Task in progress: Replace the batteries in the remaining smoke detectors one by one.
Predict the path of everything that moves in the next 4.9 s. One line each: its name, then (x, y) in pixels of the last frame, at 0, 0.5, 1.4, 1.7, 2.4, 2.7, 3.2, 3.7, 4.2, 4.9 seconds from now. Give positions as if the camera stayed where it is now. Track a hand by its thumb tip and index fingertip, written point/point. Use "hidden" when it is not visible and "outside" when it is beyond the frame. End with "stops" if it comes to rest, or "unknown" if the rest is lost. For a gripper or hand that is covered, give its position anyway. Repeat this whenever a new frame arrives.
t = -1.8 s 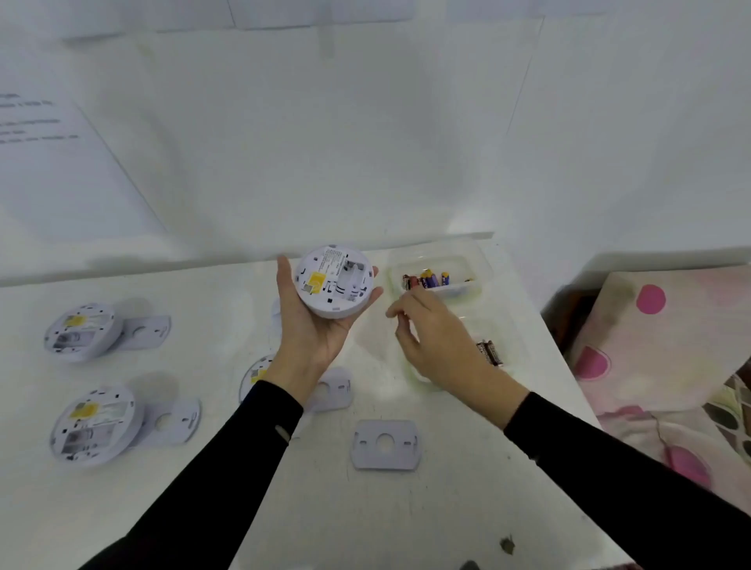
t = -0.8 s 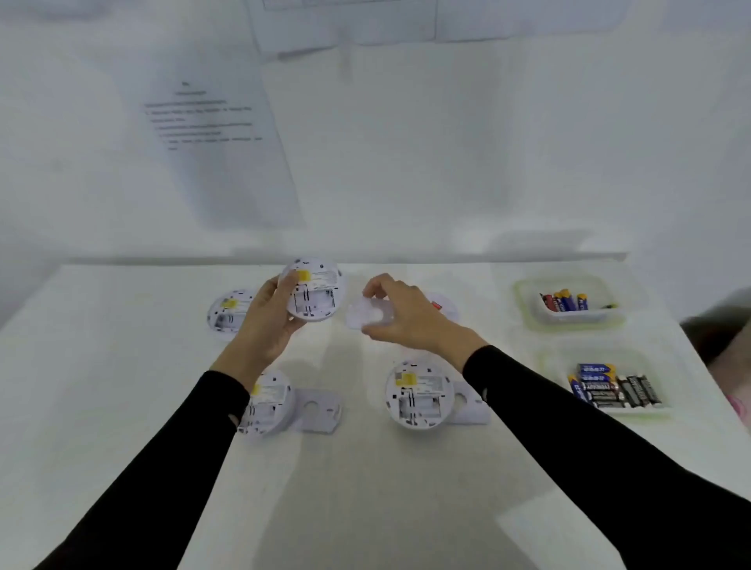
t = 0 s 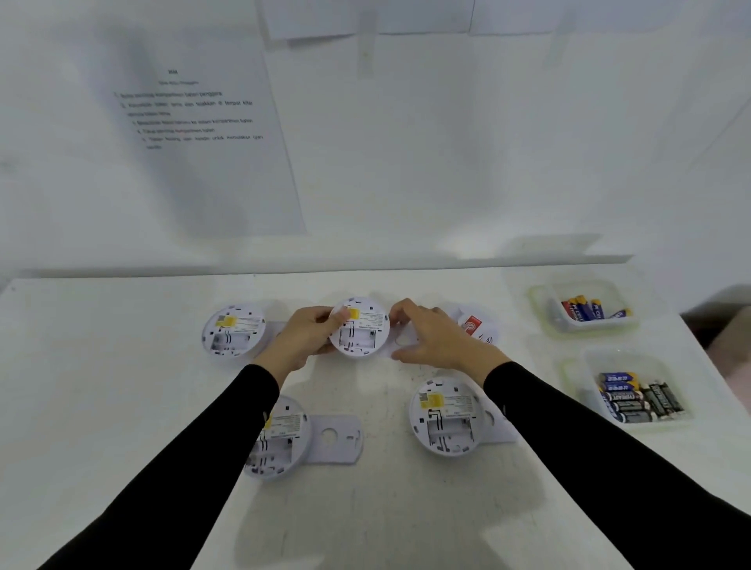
round white smoke detector: (472, 326) (471, 330) (624, 362) (664, 397) (688, 419) (695, 397) (696, 407) (678, 412) (672, 394) (640, 400)
white mounting plate: hidden hidden (563, 338) (588, 366) (616, 387) (617, 365) (615, 373) (603, 379) (601, 365) (587, 387)
left hand: (347, 309)/(348, 316) (351, 307)/(340, 304) (515, 299)/(581, 309) (545, 318)/(597, 326) (588, 337)/(622, 353) (572, 318)/(635, 332) (586, 325)/(633, 338) (575, 332)/(622, 347) (565, 318)/(622, 336) (551, 328)/(601, 354)
right hand: (393, 356)/(390, 320) (454, 356)/(466, 297) (579, 382)/(578, 303) (595, 406)/(581, 329) (623, 425)/(602, 352) (628, 408)/(608, 327) (622, 417)/(611, 342) (611, 422)/(600, 348) (612, 408)/(584, 329) (603, 427)/(566, 359)

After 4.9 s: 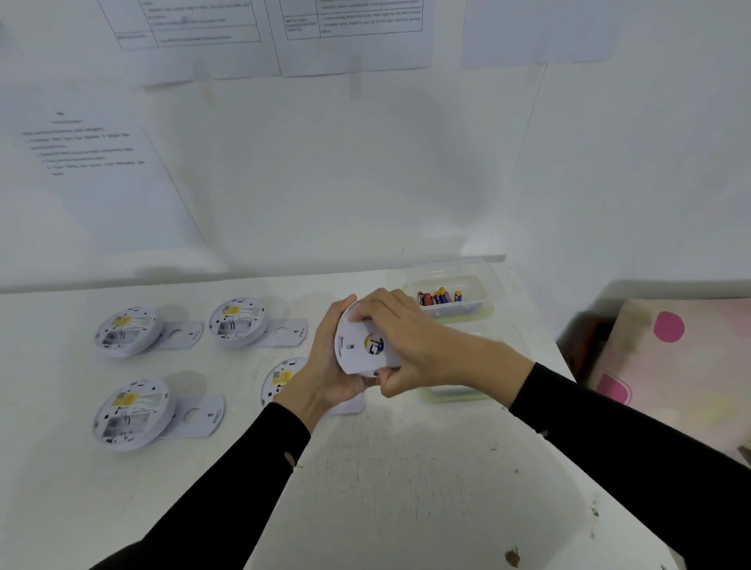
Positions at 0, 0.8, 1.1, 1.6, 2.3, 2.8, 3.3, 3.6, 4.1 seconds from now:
round white smoke detector: (370, 337) (345, 304) (360, 312) (356, 306) (365, 305) (368, 306) (360, 299) (360, 302) (370, 307)
white mounting plate: (371, 343) (397, 444) stops
blue and yellow battery: hidden (368, 302) (383, 312) (378, 304) (385, 303) (390, 302) (436, 282) hidden hidden
blue and yellow battery: hidden (356, 302) (372, 312) (367, 305) (378, 304) (379, 305) (370, 293) (370, 295) (379, 303)
left hand: (355, 299)/(387, 316) (319, 278)/(358, 269) (333, 284)/(372, 278) (333, 283)/(369, 279) (341, 277)/(378, 272) (342, 275)/(377, 273) (340, 278)/(371, 272) (337, 273)/(370, 266) (347, 275)/(375, 275)
right hand: (382, 375)/(355, 321) (397, 453)/(382, 415) (415, 308)/(398, 296) (390, 300)/(384, 307) (389, 283)/(390, 284) (387, 291)/(379, 280) (435, 267)/(435, 265) (437, 277)/(434, 279) (392, 313)/(376, 282)

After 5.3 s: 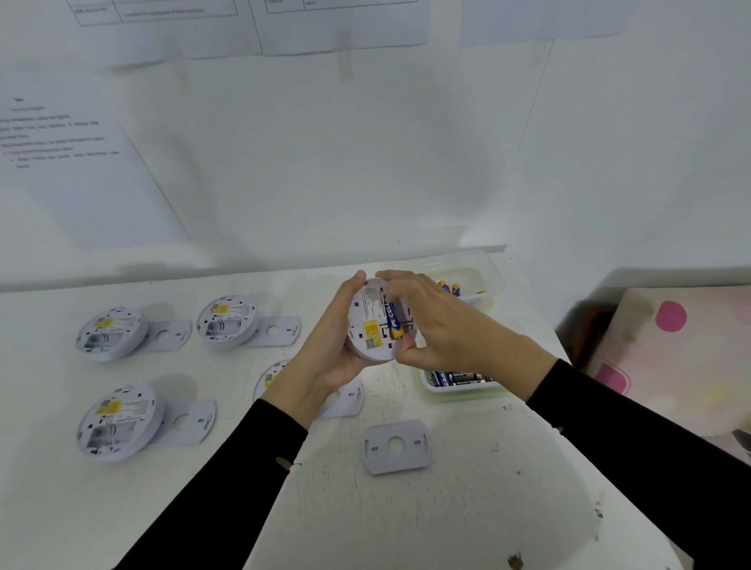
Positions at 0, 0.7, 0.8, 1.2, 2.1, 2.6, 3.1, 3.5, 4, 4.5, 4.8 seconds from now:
round white smoke detector: (379, 320) (369, 308) (369, 307) (364, 311) (372, 350) (377, 350) (387, 339) (390, 338) (392, 340) (376, 336) (376, 338)
blue and yellow battery: (393, 319) (380, 297) (384, 291) hidden hidden hidden hidden hidden hidden hidden hidden
black and silver battery: hidden hidden hidden hidden (437, 365) (434, 334) (405, 345) (404, 333) (402, 334) (387, 332) (387, 335)
left hand: (366, 275)/(395, 290) (347, 273)/(384, 285) (346, 273)/(382, 282) (342, 277)/(372, 284) (349, 320)/(392, 326) (352, 318)/(395, 325) (361, 312)/(407, 320) (361, 312)/(409, 319) (361, 312)/(409, 320) (350, 309)/(394, 315) (352, 312)/(396, 317)
right hand: (403, 335)/(380, 294) (399, 318)/(383, 300) (404, 305)/(388, 287) (432, 286)/(426, 294) (431, 377)/(421, 350) (446, 325)/(446, 327) (412, 364)/(416, 354) (412, 351)/(411, 339) (405, 357)/(431, 323) (442, 355)/(437, 346) (463, 356)/(461, 357)

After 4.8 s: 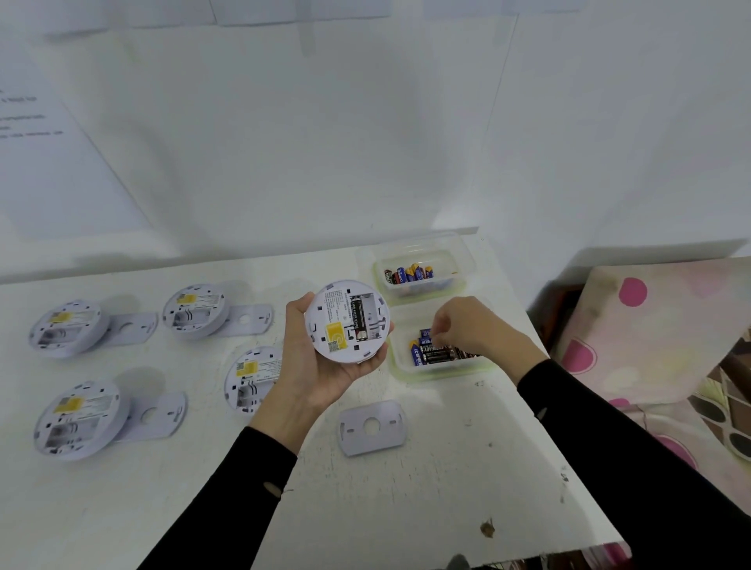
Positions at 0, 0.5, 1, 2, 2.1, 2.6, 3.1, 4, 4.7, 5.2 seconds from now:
round white smoke detector: (347, 321) (351, 320) (350, 318) (366, 324) (368, 323) (360, 320) (312, 319) (329, 350) (336, 337) (340, 332)
white mounting plate: (371, 428) (371, 428) (371, 428) (371, 428) (371, 428) (371, 428) (371, 433) (326, 346) (337, 334) (341, 330)
black and silver battery: (358, 317) (361, 315) (360, 314) (377, 319) (380, 319) (373, 318) (323, 317) hidden hidden hidden
black and silver battery: hidden (438, 345) (429, 315) (388, 320) (391, 319) (385, 318) (336, 314) hidden hidden hidden
left hand: (321, 294)/(367, 299) (326, 294)/(370, 299) (325, 294)/(368, 297) (340, 295)/(381, 304) (342, 293)/(382, 302) (333, 291)/(376, 297) (282, 298)/(330, 299) (303, 327)/(346, 326) (301, 312)/(347, 310) (308, 306)/(348, 299)
right hand: (436, 336)/(434, 337) (439, 335)/(440, 336) (435, 307)/(435, 308) (388, 302)/(387, 287) (386, 302)/(385, 287) (402, 319)/(389, 294) (375, 453)/(363, 422) (333, 372)/(319, 317) (338, 356)/(327, 316) (336, 357)/(323, 303)

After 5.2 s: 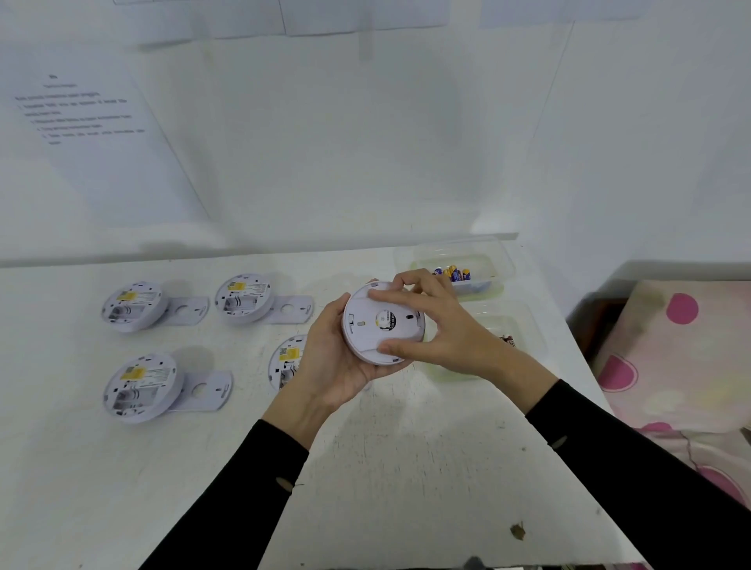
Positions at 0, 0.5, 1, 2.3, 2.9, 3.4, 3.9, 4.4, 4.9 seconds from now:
round white smoke detector: (244, 299) (244, 299) (244, 299) (244, 299) (244, 299) (244, 299) (242, 295) (232, 270) (350, 331)
white mounting plate: (289, 309) (289, 309) (289, 309) (289, 309) (289, 309) (285, 310) (281, 311) (294, 294) (398, 405)
round white smoke detector: (383, 323) (381, 314) (384, 307) (387, 283) (360, 287) (352, 286) stops
white mounting plate: (385, 321) (384, 313) (388, 305) (402, 281) hidden hidden hidden hidden hidden
left hand: (354, 297)/(391, 293) (353, 292)/(384, 279) (357, 282)/(387, 270) (394, 293)/(370, 248) (380, 312)/(342, 271) (343, 292)/(301, 255) (260, 315)/(224, 278) (255, 298)/(219, 243) (370, 367)/(334, 298)
right hand: (380, 346)/(370, 294) (367, 339)/(370, 287) (372, 336)/(388, 277) (426, 252)/(384, 262) (395, 273)/(393, 306) (388, 320)/(392, 315) (272, 322)/(279, 304) (294, 312)/(289, 286) (395, 435)/(394, 402)

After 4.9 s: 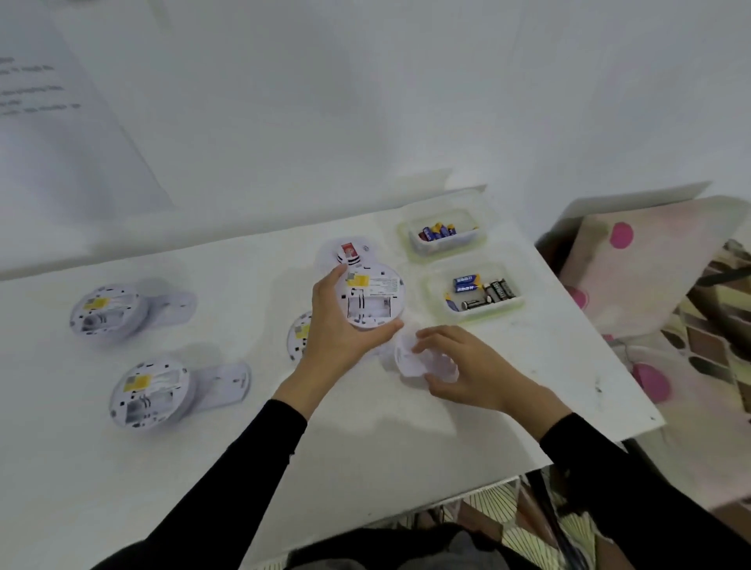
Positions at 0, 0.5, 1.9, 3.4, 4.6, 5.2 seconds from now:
round white smoke detector: (371, 295) (406, 292) (404, 273) (416, 263) (414, 268) (423, 271)
white mounting plate: (422, 356) (441, 365) stops
blue and yellow battery: (467, 288) (463, 286) (432, 263) (414, 285) hidden (417, 294)
blue and yellow battery: (466, 280) (469, 277) hidden hidden hidden (418, 285)
left hand: (397, 325)/(346, 266) (433, 320)/(376, 264) (440, 300)/(377, 243) (436, 300)/(391, 240) (437, 304)/(390, 244) (411, 272)/(397, 246)
right hand: (426, 383)/(418, 354) (469, 276)/(461, 277) (447, 258)/(435, 235) (433, 263)/(422, 270) (419, 279)/(411, 277) (451, 259)/(434, 248)

